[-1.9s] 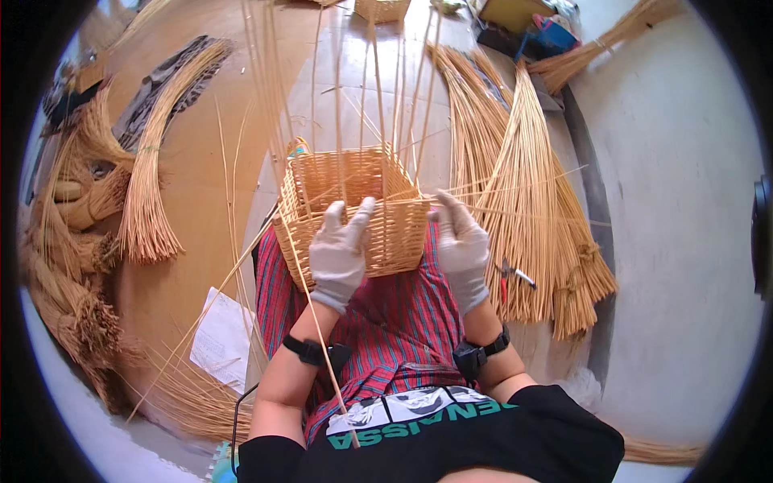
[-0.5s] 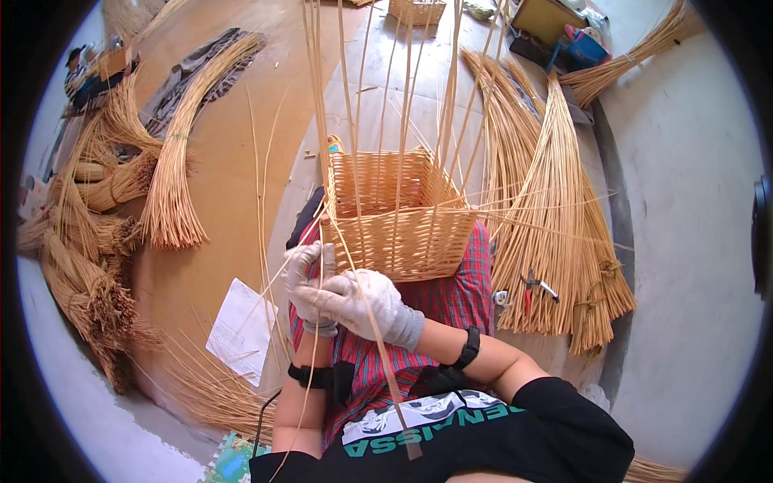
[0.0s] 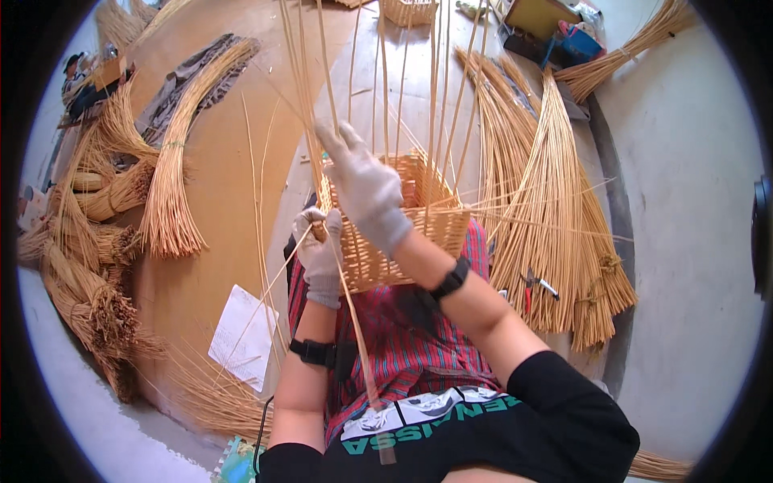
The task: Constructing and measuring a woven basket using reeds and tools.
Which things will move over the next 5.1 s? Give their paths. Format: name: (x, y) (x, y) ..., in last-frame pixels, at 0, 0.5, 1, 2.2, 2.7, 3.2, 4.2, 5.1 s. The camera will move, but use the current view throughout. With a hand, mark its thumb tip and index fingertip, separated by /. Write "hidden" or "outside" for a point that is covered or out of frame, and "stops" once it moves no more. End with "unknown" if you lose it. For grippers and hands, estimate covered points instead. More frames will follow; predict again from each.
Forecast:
woven reed basket: (399, 223) (372, 222) (394, 217) (388, 223) (382, 218) (388, 219) (389, 227) (361, 210)
left hand: (338, 214)/(324, 223) (408, 233)/(394, 193) (333, 239)/(317, 223) (335, 221)/(335, 213) (370, 247)/(375, 211) (358, 246)/(352, 221) (342, 228)/(338, 223) (359, 185)/(367, 149)
right hand: (340, 164)/(328, 129) (420, 166)/(417, 141) (331, 324)/(307, 298) (293, 184)/(283, 184) (414, 196)/(413, 183) (440, 232)/(445, 204) (368, 191)/(370, 171) (489, 306)/(495, 289)

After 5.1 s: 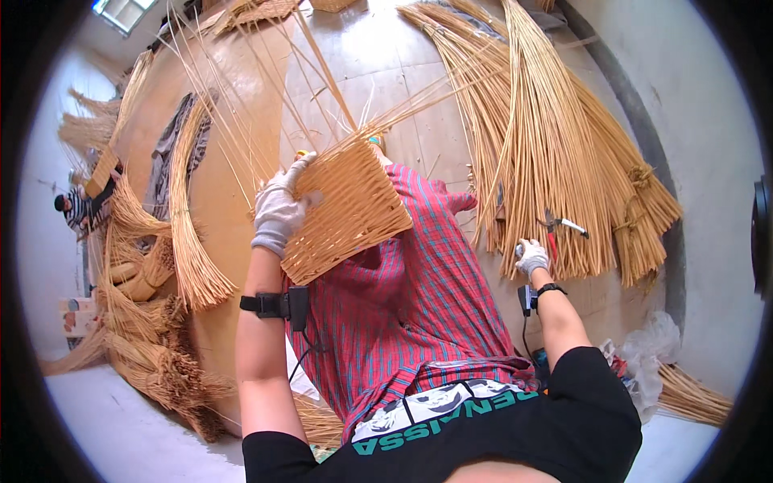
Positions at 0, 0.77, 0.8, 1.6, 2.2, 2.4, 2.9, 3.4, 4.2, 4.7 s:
small tape measure: (519, 251) hidden hidden (404, 286) (366, 297) (367, 295) (359, 279) hidden hidden hidden
red-handled pruning shears: (552, 226) (552, 226) (552, 226) (552, 226) (552, 226) (544, 235) (525, 246) (388, 247) (362, 159) (359, 168)
left hand: (312, 195)/(307, 159) (318, 200)/(311, 162) (317, 199)/(309, 161) (417, 295)/(411, 275) (350, 264)/(362, 264) (351, 264)/(356, 258) (350, 258)/(358, 257) (323, 199)/(319, 191) (318, 202)/(317, 194) (328, 212)/(323, 195)
right hand: (518, 260)/(521, 239) (515, 259)/(518, 250) (510, 261)/(516, 251) (478, 249)/(483, 237) (540, 247)/(558, 217) (537, 256)/(559, 226) (519, 252)/(518, 244) (387, 266)/(391, 253) (397, 172)/(398, 145) (385, 155)/(384, 144)

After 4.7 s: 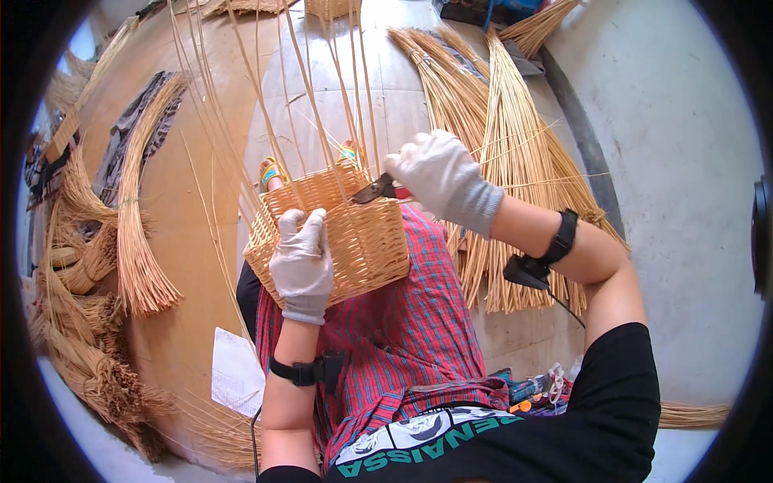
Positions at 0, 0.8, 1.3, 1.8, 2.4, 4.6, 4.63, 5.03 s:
red-handled pruning shears: (386, 187) (405, 235) (402, 236) (398, 235) (424, 259) (425, 245) (421, 245) (401, 241)
left hand: (325, 229)/(323, 210) (364, 209)/(358, 206) (363, 208)/(360, 203) (364, 209)/(367, 198) (359, 218)/(369, 193) (366, 179)/(365, 168) (365, 180)/(364, 170) (344, 185)/(345, 179)
right hand: (401, 177)/(402, 166) (393, 250)/(405, 245) (393, 250)/(404, 245) (389, 250)/(402, 242) (411, 279)/(407, 273) (423, 276)/(456, 246) (420, 276)/(452, 242) (405, 269)/(431, 229)

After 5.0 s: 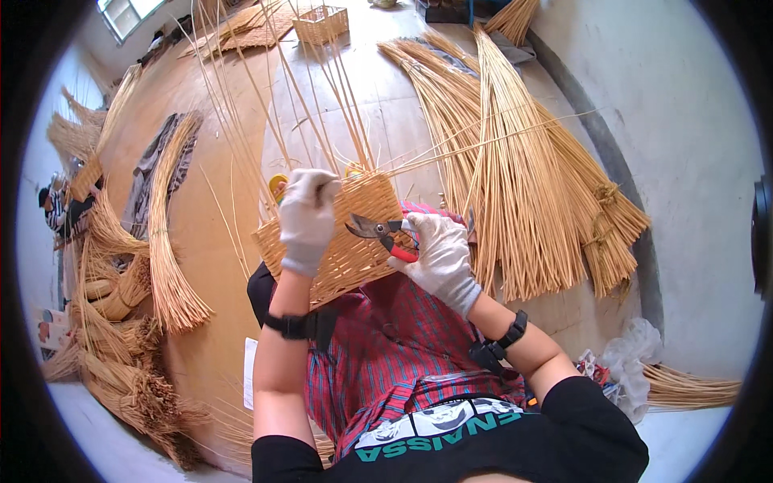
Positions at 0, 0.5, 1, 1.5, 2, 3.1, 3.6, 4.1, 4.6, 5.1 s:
small tape measure: hidden hidden hidden hidden hidden (233, 245) (247, 242) (346, 293) (442, 332) (442, 332)
red-handled pruning shears: (384, 231) (362, 202) (352, 166) (480, 226) (508, 263) (500, 259) stops
left hand: (328, 189)/(328, 183) (297, 208)/(299, 205) (327, 204)/(317, 199) (357, 190)/(360, 181) (359, 204)/(364, 181) (236, 231)/(241, 243) (248, 232)/(249, 248) (341, 195)/(321, 175) (307, 204)/(284, 185) (284, 262)/(258, 239)
right hand: (394, 257)/(410, 216) (379, 219)/(392, 193) (375, 143)/(372, 140) (474, 242)/(483, 232) (506, 274)/(522, 259) (386, 151)/(412, 141) (396, 166)/(414, 161) (431, 237)/(426, 223) (461, 234)/(463, 213) (396, 231)/(401, 198)

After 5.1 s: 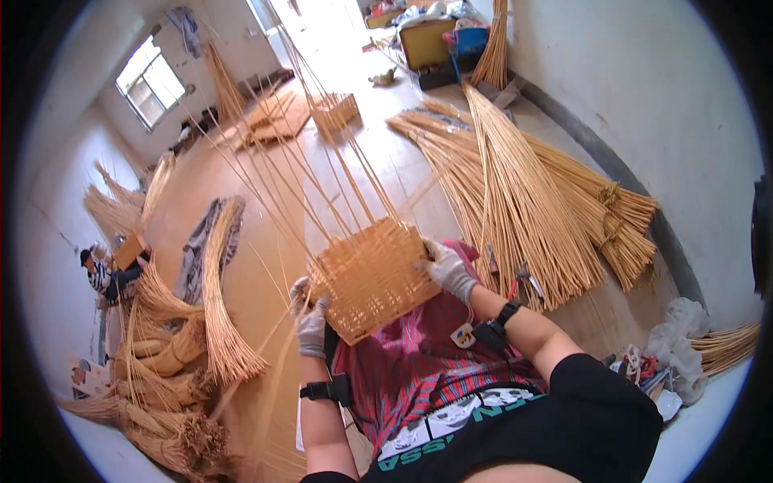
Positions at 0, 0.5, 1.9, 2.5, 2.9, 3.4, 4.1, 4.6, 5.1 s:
small tape measure: (464, 336) (464, 336) (464, 336) (464, 336) (464, 336) (464, 336) (468, 344) (445, 312) (450, 335)
left hand: (331, 297)/(310, 280) (375, 287)/(363, 275) (382, 277)/(367, 251) (396, 264)/(371, 236) (394, 262)/(380, 236) (399, 265)/(384, 239) (392, 261)/(377, 235) (436, 316)/(441, 317) (423, 335)/(422, 319)
right hand: (415, 263)/(416, 239) (401, 258)/(395, 223) (393, 260)/(382, 235) (404, 249)/(405, 221) (401, 225)/(401, 218) (412, 224)/(411, 222) (470, 355)/(457, 351) (427, 323)/(436, 308) (427, 326)/(424, 318)

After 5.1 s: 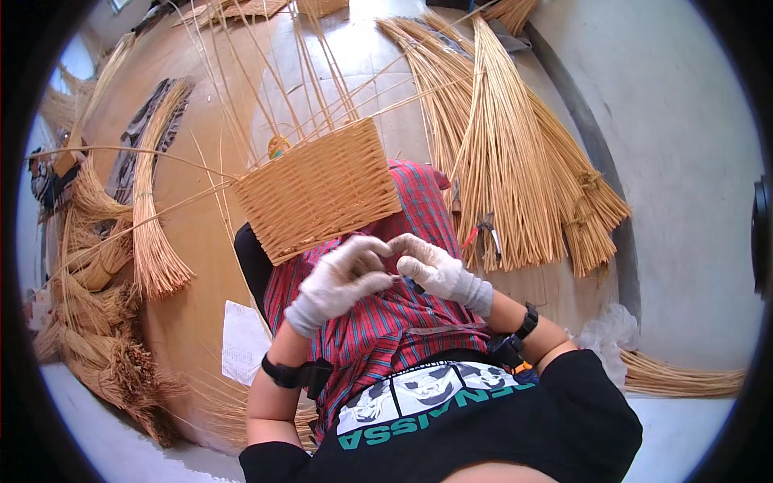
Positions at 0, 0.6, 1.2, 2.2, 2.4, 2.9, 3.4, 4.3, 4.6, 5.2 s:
woven reed basket: (316, 190) (317, 190) (320, 190) (316, 191) (319, 191) (321, 192) (323, 189) (327, 199) stops
small tape measure: (413, 283) (426, 260) (396, 255) (371, 270) (374, 269) (376, 272) (364, 274) hidden hidden hidden
left hand: (386, 281)/(387, 259) (283, 238)/(250, 211) (297, 256)/(254, 211) (300, 258)/(253, 214) (301, 255)/(255, 212) (301, 254)/(261, 217) (301, 244)/(270, 218) (308, 215)/(271, 180) (278, 226)/(263, 220) (283, 204)/(272, 198)
right hand: (392, 271)/(385, 255) (407, 225)/(406, 247) (379, 225)/(379, 244) (354, 238)/(353, 258) (355, 236)/(355, 257) (355, 242)/(356, 262) (345, 245)/(345, 266) (413, 306)/(402, 287) (299, 234)/(291, 207) (323, 174)/(327, 170)

